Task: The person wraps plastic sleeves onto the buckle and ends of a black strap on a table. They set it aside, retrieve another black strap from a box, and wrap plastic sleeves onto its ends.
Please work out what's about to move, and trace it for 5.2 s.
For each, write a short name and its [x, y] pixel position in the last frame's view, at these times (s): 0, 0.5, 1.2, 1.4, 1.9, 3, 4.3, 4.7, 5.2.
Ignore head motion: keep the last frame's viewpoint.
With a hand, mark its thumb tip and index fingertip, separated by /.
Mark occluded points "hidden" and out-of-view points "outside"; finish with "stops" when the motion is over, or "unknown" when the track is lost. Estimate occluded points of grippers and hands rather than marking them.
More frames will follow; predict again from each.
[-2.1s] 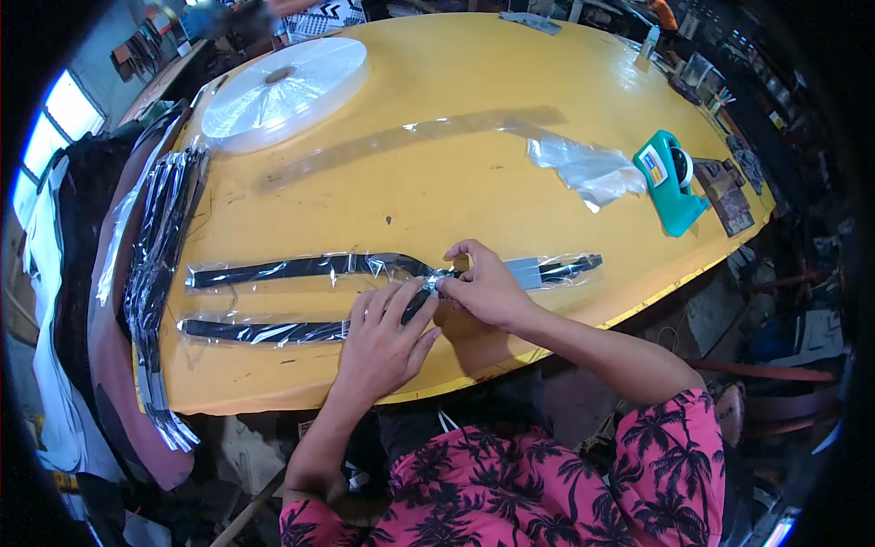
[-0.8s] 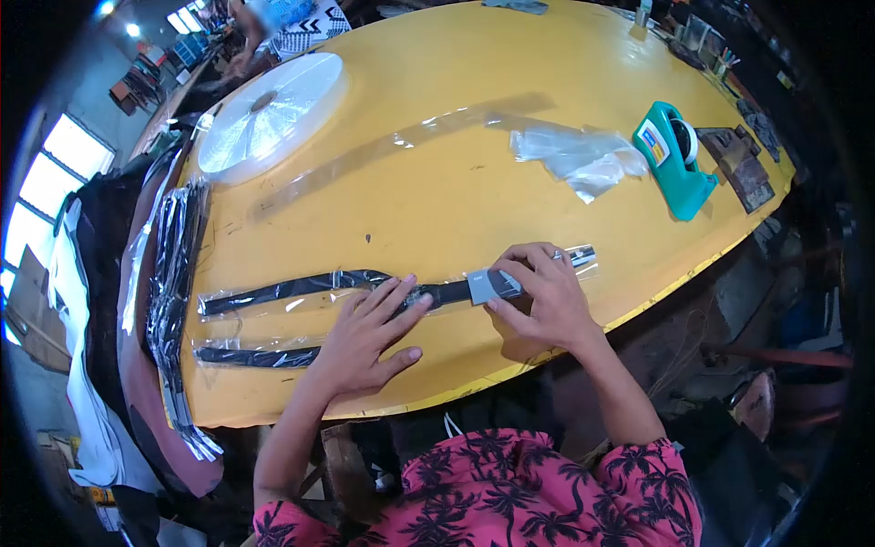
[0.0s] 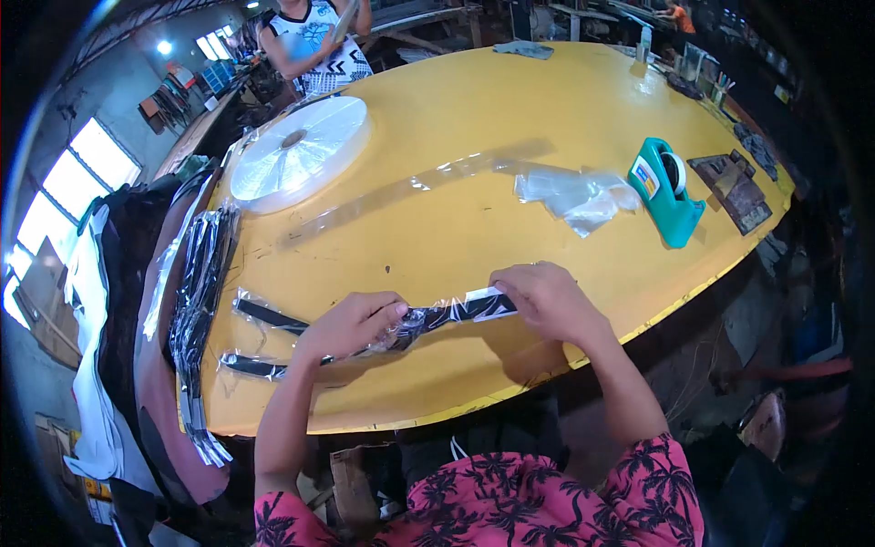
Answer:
black suspender strap in clear plastic sleeves: [416, 321] [444, 311] [445, 306] [446, 306] [450, 306] [446, 306] [434, 310] [428, 312] [424, 306]
small piece of clear tape: hidden hidden hidden hidden [698, 192] [705, 212] [507, 244] [440, 301] [427, 318]
left hand: [401, 308]/[398, 317] [425, 327]/[427, 309] [439, 347]/[445, 321] [435, 345]/[438, 322] [436, 348]/[442, 323] [433, 347]/[438, 322] [428, 346]/[429, 323] [420, 337]/[417, 318] [421, 329]/[423, 320]
right hand: [509, 291]/[500, 281] [509, 285]/[517, 278] [648, 198]/[654, 190] [702, 182]/[708, 179] [701, 193]/[706, 190] [696, 212]/[713, 206] [513, 251]/[513, 232] [446, 299]/[438, 279] [438, 320]/[430, 289]

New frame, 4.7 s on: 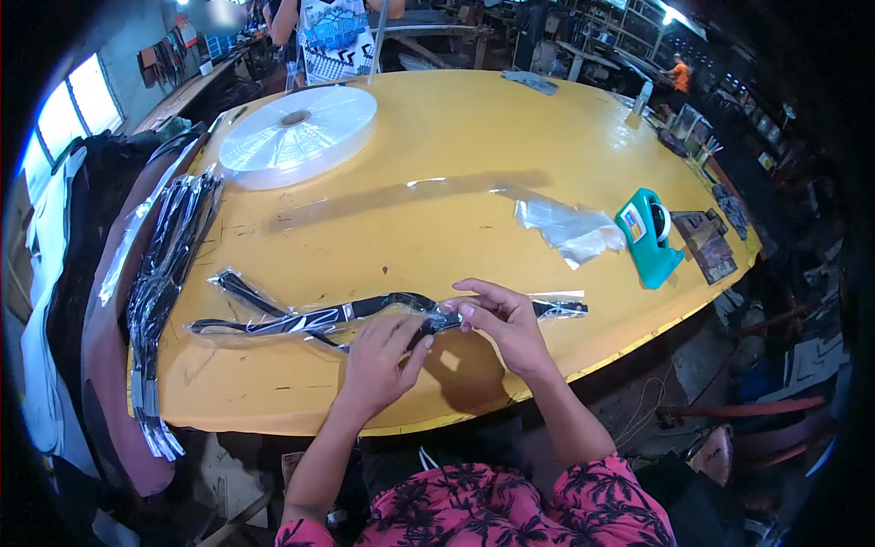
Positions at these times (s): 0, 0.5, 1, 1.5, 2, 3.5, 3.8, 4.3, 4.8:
small piece of clear tape: [454, 309] [440, 324] [445, 328] [452, 297] [436, 313] [435, 310] hidden hidden hidden
left hand: [426, 343]/[425, 323] [431, 334]/[431, 326] [441, 343]/[444, 345] [405, 339]/[400, 320] [414, 344]/[422, 321] [421, 353]/[436, 329] [427, 349]/[438, 318] [451, 332]/[450, 300] [446, 335]/[445, 305]
right hand: [463, 308]/[454, 287] [454, 327]/[447, 296] [457, 322]/[453, 307] [456, 289]/[455, 267] [438, 307]/[435, 285] [440, 300]/[438, 266] [481, 277]/[479, 260] [616, 305]/[616, 292] [573, 319]/[570, 296]

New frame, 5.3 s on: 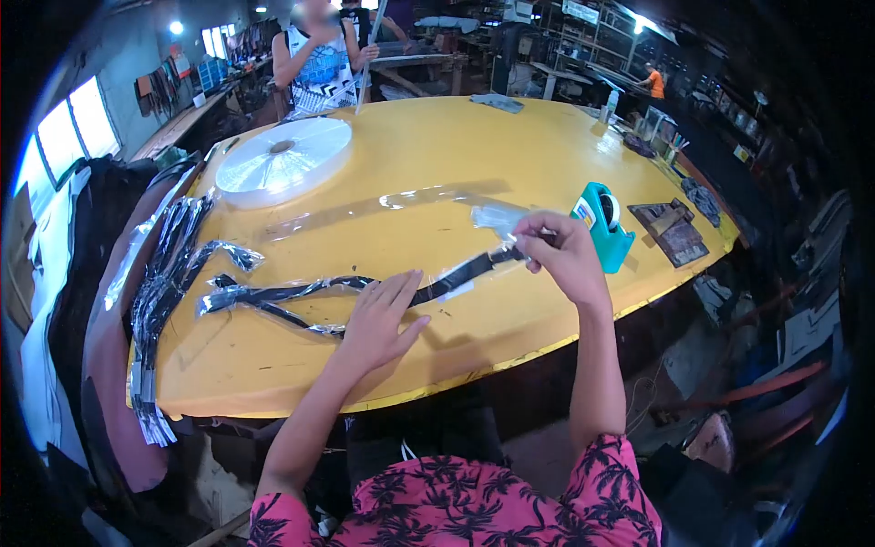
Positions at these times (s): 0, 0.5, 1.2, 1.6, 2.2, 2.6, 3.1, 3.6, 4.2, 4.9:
black suspender strap in clear plastic sleeves: [417, 297] [315, 336] [179, 293] [122, 289] [80, 286] [87, 143] [145, 261] [122, 292] [119, 305] [118, 297]
left hand: [425, 320]/[418, 272] [290, 269]/[251, 180] unknown
right hand: [518, 243]/[515, 235] [261, 214]/[250, 184] [252, 141]/[266, 108] unknown

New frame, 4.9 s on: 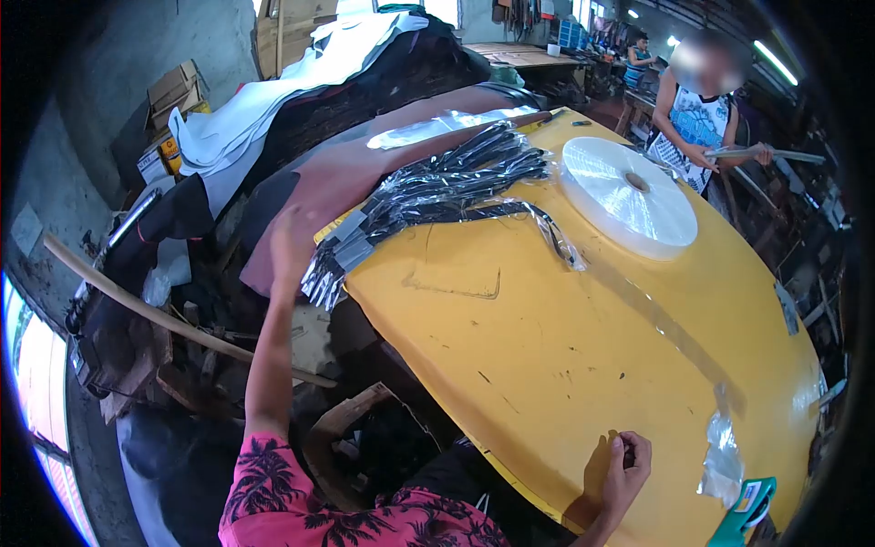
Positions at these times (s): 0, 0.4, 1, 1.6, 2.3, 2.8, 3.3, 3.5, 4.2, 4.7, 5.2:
black Y-shaped suspender strap with gray tag: hidden hidden hidden hidden hidden hidden hidden hidden [367, 439] [327, 433] [355, 442]
left hand: [313, 222]/[299, 208] [394, 223]/[364, 206] [413, 202]/[391, 188] [426, 217]/[417, 195] [361, 330]/[364, 328] [378, 463]/[378, 462] [404, 443]/[395, 445] [399, 447]/[388, 450] [352, 425]/[355, 427] [287, 408]/[307, 406] [348, 431]/[350, 437]
right hand: [619, 441]/[621, 440] [621, 442]/[622, 441] [620, 441]/[622, 440] [621, 442]/[624, 440] [618, 441]/[619, 439] [600, 438]/[606, 432] [597, 439]/[603, 435] [594, 439]/[602, 434] [600, 444]/[610, 439] stops

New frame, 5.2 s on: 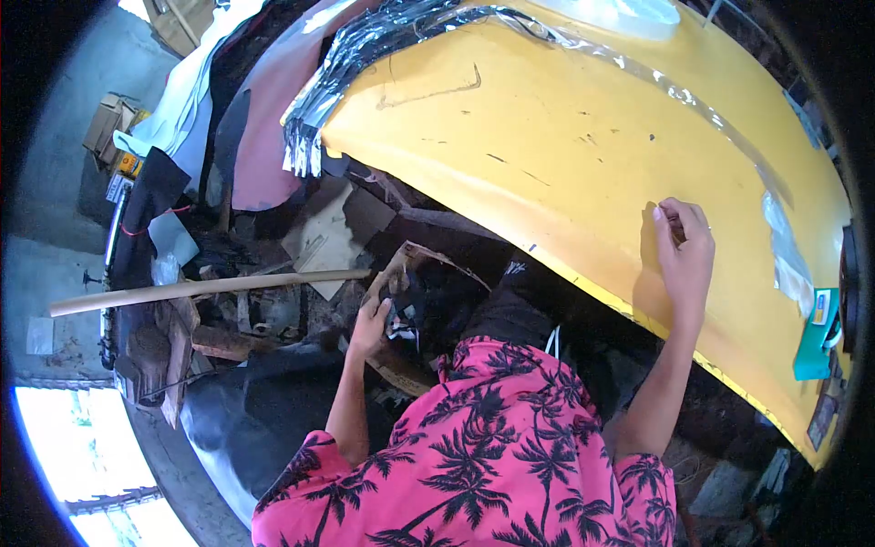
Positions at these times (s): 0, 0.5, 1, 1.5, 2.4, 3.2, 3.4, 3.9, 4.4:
black Y-shaped suspender strap with gray tag: [396, 308] [359, 307] [335, 329] [332, 330] [380, 312] [404, 317] [404, 318] [360, 286] [319, 298]
left hand: [384, 298]/[389, 304] [326, 295]/[338, 298] [285, 310]/[297, 297] [274, 321]/[280, 308] [385, 315]/[343, 302] [407, 335]/[365, 283] [408, 335]/[364, 286] [333, 329]/[309, 274] [226, 369]/[235, 291]
right hand: [660, 213]/[664, 210] [602, 215]/[608, 209] [399, 349]/[384, 315] [417, 330]/[407, 323] [423, 329]/[404, 320] [423, 330]/[412, 314] [426, 329]/[415, 312] [449, 342]/[437, 338] [371, 311]/[360, 250]

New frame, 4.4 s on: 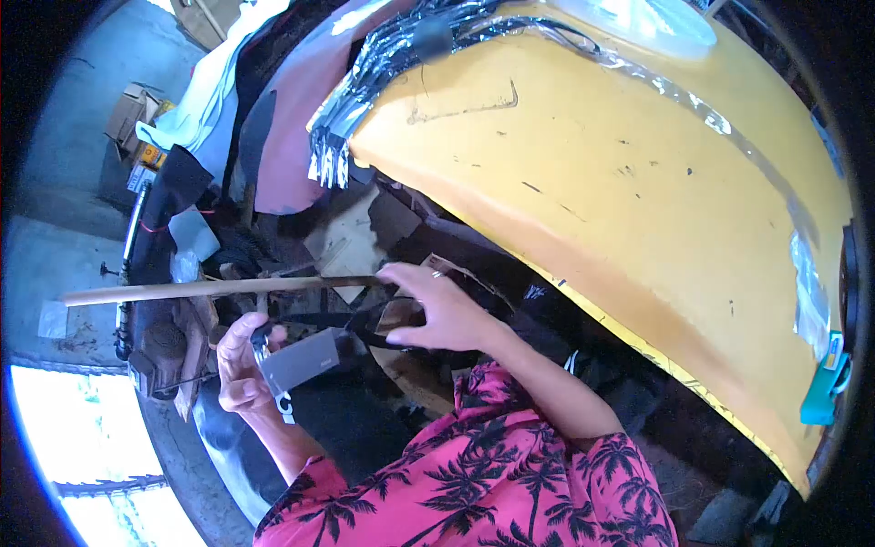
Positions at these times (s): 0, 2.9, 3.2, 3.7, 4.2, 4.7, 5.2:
black Y-shaped suspender strap with gray tag: [342, 324] hidden [728, 143] [626, 190] [628, 192] [659, 209] [663, 217]

